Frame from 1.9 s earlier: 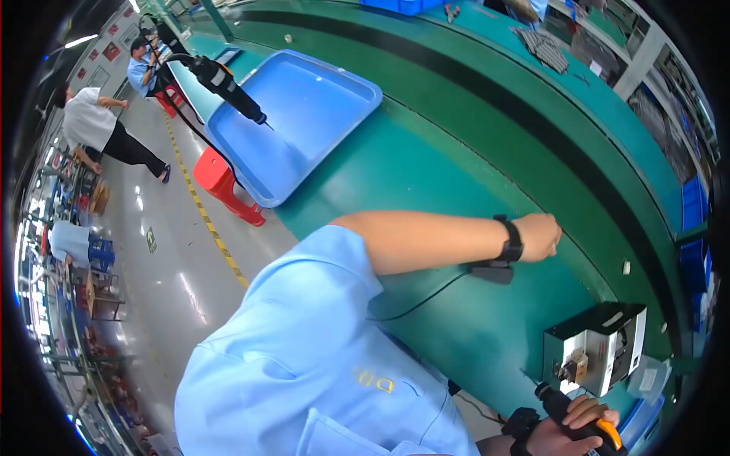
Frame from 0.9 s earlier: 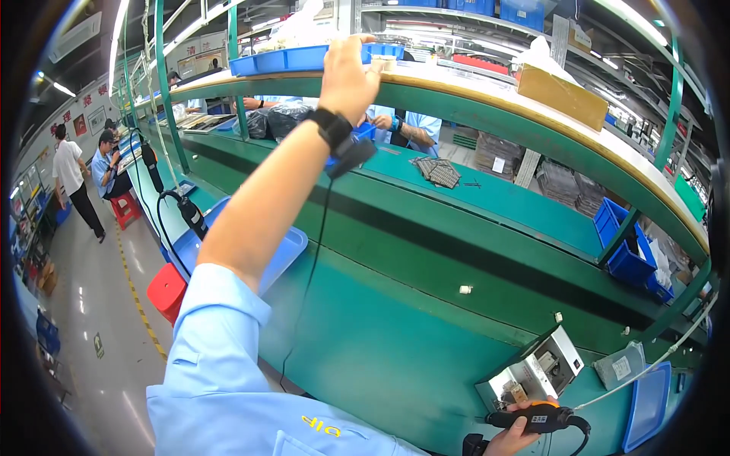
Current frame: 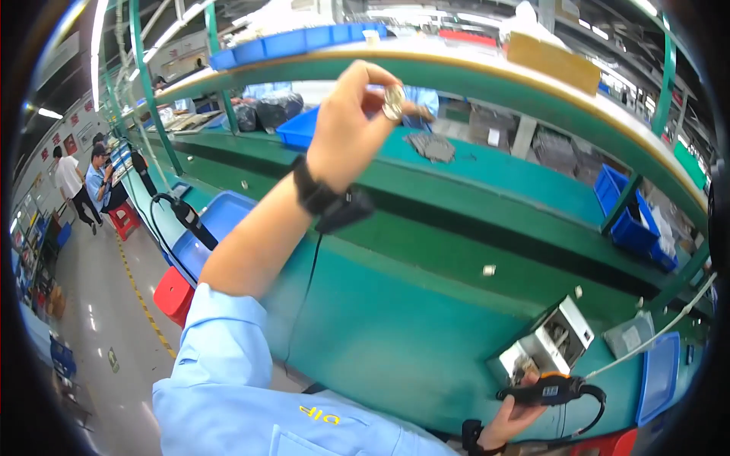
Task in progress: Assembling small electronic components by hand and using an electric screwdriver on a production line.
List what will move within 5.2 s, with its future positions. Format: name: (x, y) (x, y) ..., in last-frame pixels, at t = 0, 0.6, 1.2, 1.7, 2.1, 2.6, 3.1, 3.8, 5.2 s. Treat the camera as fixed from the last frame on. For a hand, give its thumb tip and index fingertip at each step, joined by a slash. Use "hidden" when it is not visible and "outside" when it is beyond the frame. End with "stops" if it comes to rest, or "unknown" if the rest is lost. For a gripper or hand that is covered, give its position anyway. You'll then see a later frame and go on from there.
black and orange electric screwdriver: (547, 391) (561, 366) stops
white cylindrical socket housing: (394, 103) (431, 356) (413, 380) (406, 380) (405, 380) (403, 380) (401, 382) (408, 383) (399, 393)
small socket insert with metal contacts: hidden (440, 365) (420, 381) (412, 381) (412, 382) (410, 381) (406, 384) (408, 377) (395, 386)
left hand: (411, 110)/(396, 91) (431, 367)/(444, 350) (407, 388)/(418, 373) (404, 382)/(412, 375) (404, 388)/(414, 375) (402, 386)/(413, 375) (402, 387)/(409, 379) (403, 382)/(411, 372) (390, 390)/(402, 386)
right hand: (509, 391)/(548, 378) (444, 408)/(481, 393) (420, 388)/(426, 378) (412, 389)/(416, 380) (413, 388)/(417, 380) (411, 390)/(415, 381) (408, 394)/(412, 384) (404, 393)/(421, 379) (401, 400)/(406, 388)

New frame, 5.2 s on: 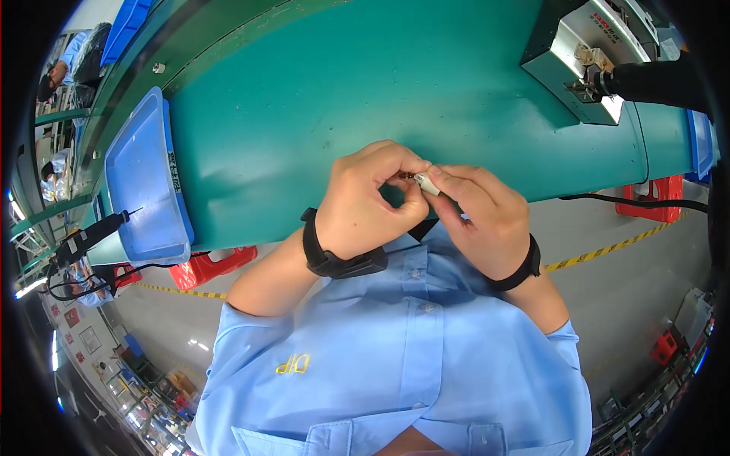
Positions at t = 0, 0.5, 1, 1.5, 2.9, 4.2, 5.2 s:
white cylindrical socket housing: (427, 184) (447, 164) (437, 170) (452, 158) (422, 174) (430, 150) (435, 149)
small socket insert with metal contacts: (413, 177) (434, 159) (424, 165) (438, 153) (429, 173) (437, 150) (439, 150)
left hand: (410, 185)/(424, 170) (419, 177)/(430, 146) (415, 178)/(425, 150) (427, 185)/(430, 148) (421, 181)/(423, 162) (416, 159)/(427, 146) (423, 162)/(422, 151)
right hand: (437, 192)/(432, 173) (445, 182)/(447, 148) (438, 185)/(442, 154) (448, 177)/(449, 147) (421, 184)/(439, 166) (441, 162)/(431, 135) (443, 154)/(438, 142)

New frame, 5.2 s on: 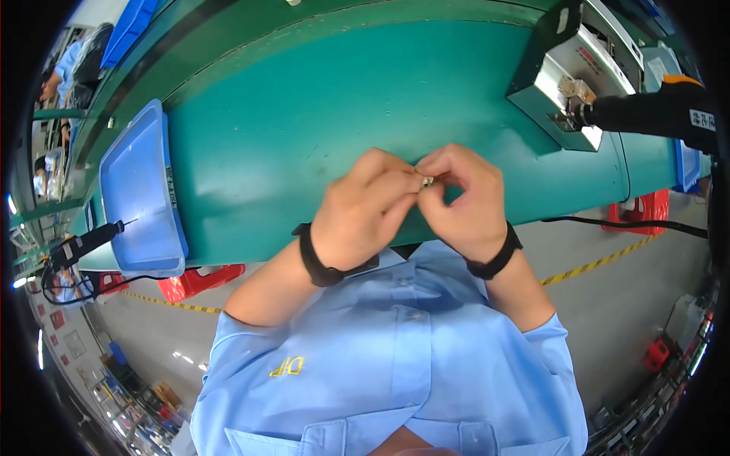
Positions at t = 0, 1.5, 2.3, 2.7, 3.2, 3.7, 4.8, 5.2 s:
white cylindrical socket housing: (425, 181) (399, 108) (399, 108) (399, 108) (399, 108) (399, 108) (440, 159) (441, 158)
small socket insert with metal contacts: (429, 181) (472, 151) (433, 215) (442, 201) (435, 203) (437, 191) (467, 166) (465, 169)
white cylindrical socket with metal contacts: (293, 2) (286, 105) stops
left hand: (414, 192)/(414, 183) (281, 119)/(282, 100) (422, 211)/(440, 192) (432, 207)/(441, 192) (431, 214)/(431, 195) (436, 208)/(431, 184) (440, 172)/(447, 145) (436, 176)/(449, 143)
right hand: (433, 184)/(429, 174) (475, 162)/(475, 142) (442, 214)/(440, 183) (456, 207)/(464, 181) (454, 207)/(459, 188) (443, 203)/(446, 177) (469, 179)/(475, 166) (467, 181)/(477, 169)

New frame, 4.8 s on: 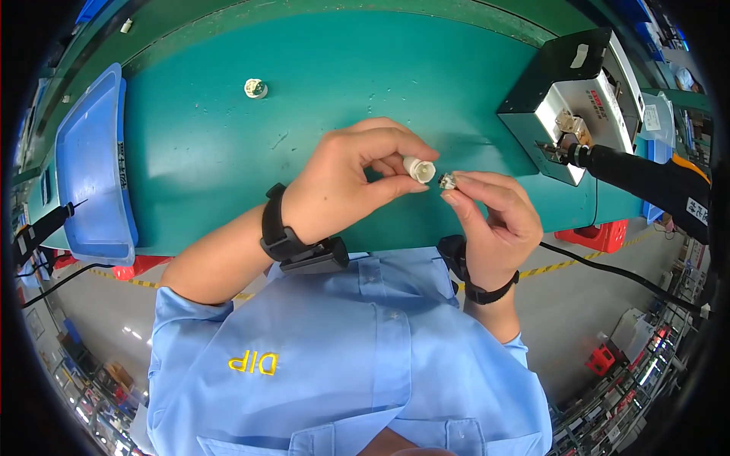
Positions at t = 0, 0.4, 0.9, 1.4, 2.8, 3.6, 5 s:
white cylindrical socket housing: (420, 170) (421, 170) (419, 186) (418, 187) (419, 178) (418, 212) (417, 166)
small socket insert with metal contacts: (447, 181) (446, 186) (434, 191) (434, 192) (429, 185) (430, 219) (414, 180)
left hand: (416, 183)/(429, 155) (412, 187)/(432, 153) (416, 201)/(433, 174) (415, 195)/(433, 173) (411, 190)/(426, 166) (408, 225)/(425, 201) (416, 196)/(429, 149)
right hand: (446, 194)/(456, 183) (446, 198)/(460, 190) (437, 205)/(450, 195) (438, 204)/(450, 191) (435, 198)/(448, 170) (431, 224)/(440, 205) (425, 196)/(438, 172)

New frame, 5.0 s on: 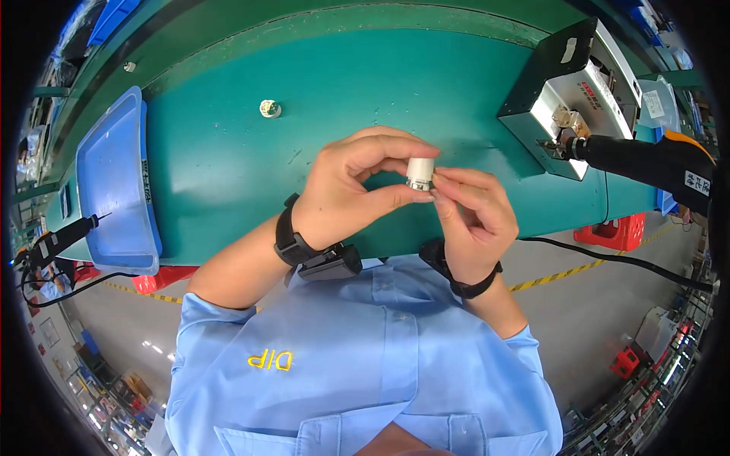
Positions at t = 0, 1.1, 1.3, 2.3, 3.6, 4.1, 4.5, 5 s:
white cylindrical socket housing: (420, 171) (423, 189) (421, 175) (499, 250) (477, 250) stops
small socket insert with metal contacts: (419, 185) (419, 201) (421, 191) (487, 245) (480, 242) (476, 242) (482, 245) (482, 247)
left hand: (421, 200)/(429, 155) (430, 213)/(432, 175) (422, 202)/(425, 153) outside (479, 262)/(485, 261) (476, 248)/(484, 245) (479, 249)/(488, 253) (477, 249)/(487, 256)
right hand: (431, 200)/(440, 176) (398, 221)/(416, 149) (421, 218)/(443, 153) (484, 259)/(500, 237) (472, 258)/(485, 248) (467, 256)/(481, 248) (469, 260)/(484, 252) (470, 261)/(483, 255)

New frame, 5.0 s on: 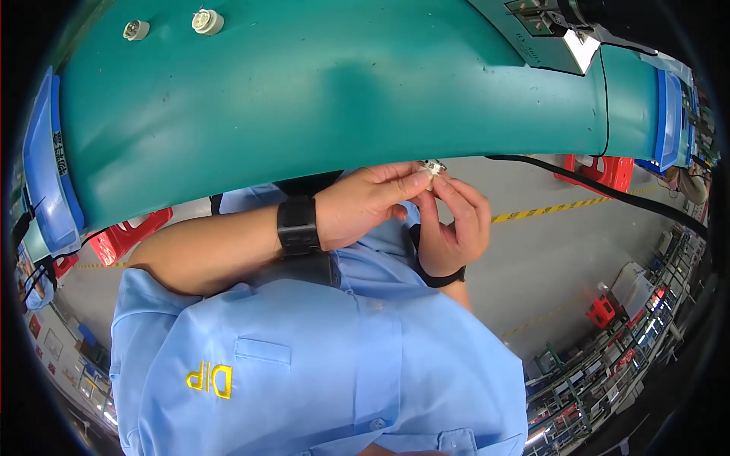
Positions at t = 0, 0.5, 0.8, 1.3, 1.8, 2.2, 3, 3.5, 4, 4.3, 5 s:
black and orange electric screwdriver: (633, 21) (633, 21) (633, 21) (633, 21) (633, 21) (633, 21) (633, 21) hidden (690, 207) (678, 199) (651, 205)
white cylindrical socket housing: (429, 172) (436, 168) (435, 164) (439, 167) (423, 212) (414, 196) (348, 25) (355, 1) (357, 3) (357, 3) outside
small socket insert with metal contacts: (435, 166) (442, 162) (439, 156) (440, 160) (425, 195) (417, 177) (379, 46) (369, 15) (365, 19) hidden hidden
left hand: (426, 169)/(442, 181) (428, 162)/(446, 176) (425, 158)/(445, 171) (427, 157)/(447, 174) (428, 220)/(429, 211) (419, 217)/(421, 195) (354, 67)/(383, 20) (351, 30)/outside (369, 32)/(364, 4) (352, 20)/(362, 12) unknown
right hand: (420, 187)/(437, 179) (427, 181)/(441, 170) (429, 175)/(441, 167) (427, 179)/(435, 171) (422, 217)/(441, 193) (411, 204)/(431, 177) unknown

